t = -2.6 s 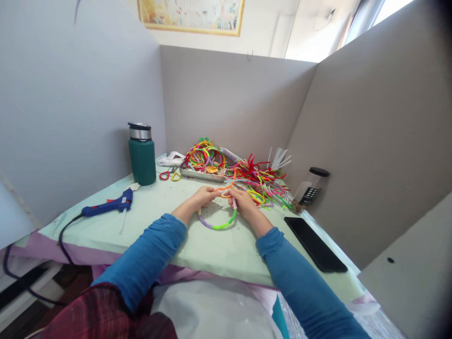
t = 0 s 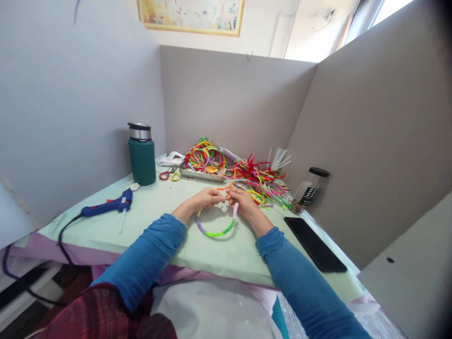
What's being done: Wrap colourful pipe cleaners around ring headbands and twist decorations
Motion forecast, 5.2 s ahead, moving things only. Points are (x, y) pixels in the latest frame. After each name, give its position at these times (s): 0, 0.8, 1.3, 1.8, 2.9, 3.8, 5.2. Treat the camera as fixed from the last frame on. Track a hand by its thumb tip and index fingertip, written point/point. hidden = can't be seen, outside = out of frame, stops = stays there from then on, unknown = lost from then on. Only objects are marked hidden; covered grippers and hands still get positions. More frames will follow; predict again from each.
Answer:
left hand: (228, 199)/(222, 202) (225, 193)/(220, 198) (225, 197)/(224, 201) (228, 201)/(222, 205) (227, 200)/(222, 203) (224, 195)/(220, 199) (224, 191)/(216, 196)
right hand: (228, 193)/(228, 192) (227, 192)/(227, 194) (227, 192)/(229, 196) (226, 193)/(227, 197) (225, 193)/(222, 194) (222, 195)/(219, 197) (221, 197)/(223, 200)

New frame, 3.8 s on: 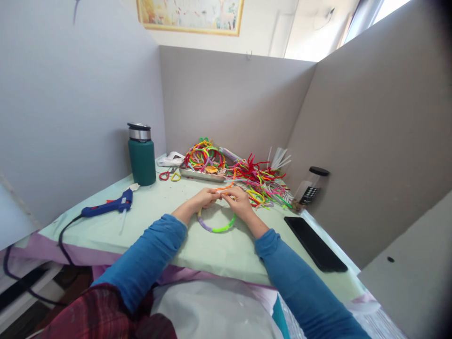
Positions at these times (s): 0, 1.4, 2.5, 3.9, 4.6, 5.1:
multicoloured pipe-cleaner-wrapped headband: (214, 231) (214, 228) (213, 227) (207, 237) (209, 238) (212, 235)
left hand: (224, 195)/(220, 199) (224, 190)/(216, 196) (225, 191)/(221, 196) (228, 205)/(221, 208) (227, 203)/(223, 207) (226, 200)/(222, 203)

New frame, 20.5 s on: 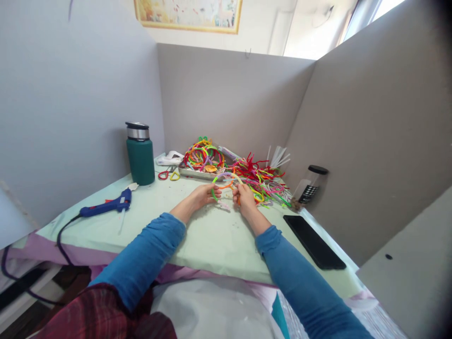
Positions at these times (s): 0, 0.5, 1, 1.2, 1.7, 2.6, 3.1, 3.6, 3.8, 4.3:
multicoloured pipe-cleaner-wrapped headband: (222, 175) (222, 180) (221, 181) (220, 184) (225, 177) (223, 167) stops
left hand: (215, 185)/(219, 189) (215, 181)/(218, 188) (216, 182)/(219, 186) (216, 183)/(217, 188) (216, 183)/(219, 188) (219, 186)/(217, 186) (222, 191)/(219, 195) (225, 197)/(223, 196) (225, 199)/(223, 201) (225, 200)/(220, 200)
right hand: (237, 183)/(236, 187) (236, 180)/(232, 189) (234, 182)/(231, 190) (231, 184)/(228, 191) (238, 180)/(234, 187) (227, 191)/(228, 190) (225, 190)/(226, 196) (224, 191)/(224, 198) (221, 193)/(223, 201) (229, 185)/(228, 192)

